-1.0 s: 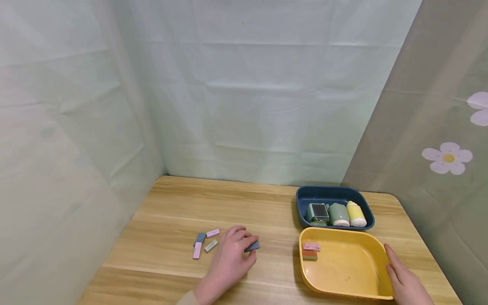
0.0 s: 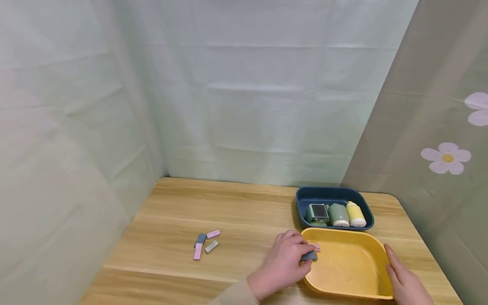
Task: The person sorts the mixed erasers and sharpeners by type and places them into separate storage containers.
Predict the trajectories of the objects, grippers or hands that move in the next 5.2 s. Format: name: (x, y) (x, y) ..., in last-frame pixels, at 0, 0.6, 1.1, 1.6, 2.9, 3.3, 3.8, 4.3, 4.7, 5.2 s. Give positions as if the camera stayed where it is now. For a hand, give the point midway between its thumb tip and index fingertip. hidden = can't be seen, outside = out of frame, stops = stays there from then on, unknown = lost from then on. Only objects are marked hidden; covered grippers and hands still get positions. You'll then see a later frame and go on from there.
blue-gray eraser: (309, 256) (320, 259) (322, 261) (322, 263) hidden hidden (313, 270) stops
left hand: (305, 256) (315, 261) (312, 264) (309, 265) (308, 268) (308, 266) (311, 263) (311, 259) (302, 253) (280, 251)

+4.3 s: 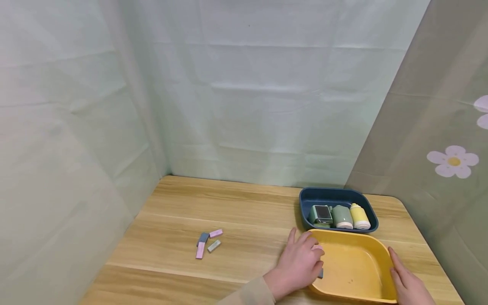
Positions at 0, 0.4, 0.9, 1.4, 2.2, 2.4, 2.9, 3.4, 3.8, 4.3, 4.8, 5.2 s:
pink eraser: (201, 250) (201, 250) (201, 250) (201, 250) (201, 250) (201, 250) (200, 250) (200, 250) (199, 250) (197, 249) (204, 242) (214, 242)
left hand: (313, 260) (305, 255) (283, 252) (257, 253) (195, 245) (193, 246) (193, 250) (192, 252) (190, 252) (187, 251) (194, 243) (204, 244)

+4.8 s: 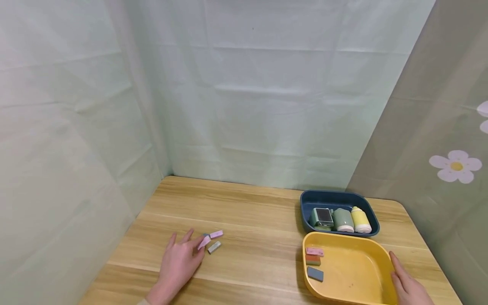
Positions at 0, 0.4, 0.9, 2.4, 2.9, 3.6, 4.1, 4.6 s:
pink eraser: (204, 242) (214, 243) (226, 241) (263, 245) (266, 247) (273, 250) (285, 252) (310, 263)
left hand: (194, 244) (204, 244) (218, 242) (254, 247) (257, 250) (265, 253) (277, 255) (301, 265)

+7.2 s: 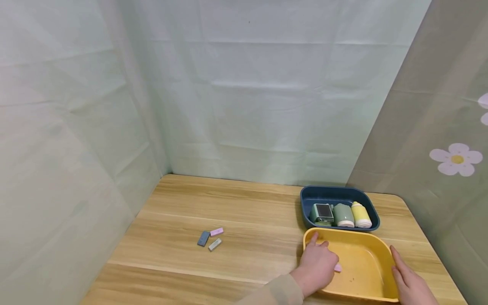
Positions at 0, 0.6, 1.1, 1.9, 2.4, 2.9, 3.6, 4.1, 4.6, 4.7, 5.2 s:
left hand: (324, 271) (325, 269) (327, 266) (324, 264) (277, 260) (219, 244) (205, 245) (204, 244) (207, 245) (208, 245) (208, 250)

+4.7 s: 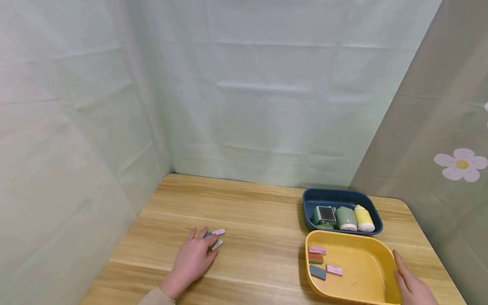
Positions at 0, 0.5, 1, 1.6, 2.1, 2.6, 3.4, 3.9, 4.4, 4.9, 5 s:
pale green eraser: (217, 245) (219, 244) (219, 244) (219, 245) (219, 246) (221, 245) (238, 243) (255, 245) (272, 249) (289, 251) (294, 252)
left hand: (209, 246) (210, 250) (210, 248) (210, 246) (209, 246) (211, 245) (229, 243) (246, 244) (263, 248) (280, 251) (284, 252)

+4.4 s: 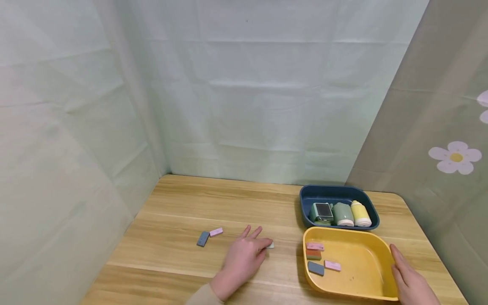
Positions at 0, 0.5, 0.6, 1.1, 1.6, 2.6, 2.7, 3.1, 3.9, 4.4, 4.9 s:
pale green eraser: (270, 247) (287, 249) (292, 250) (310, 252) (326, 254) (342, 259) (341, 258) (339, 257) (335, 258) stops
left hand: (261, 247) (278, 249) (282, 249) (302, 252) (317, 254) (334, 267) (334, 267) (328, 263) (329, 257) (327, 254) (325, 257)

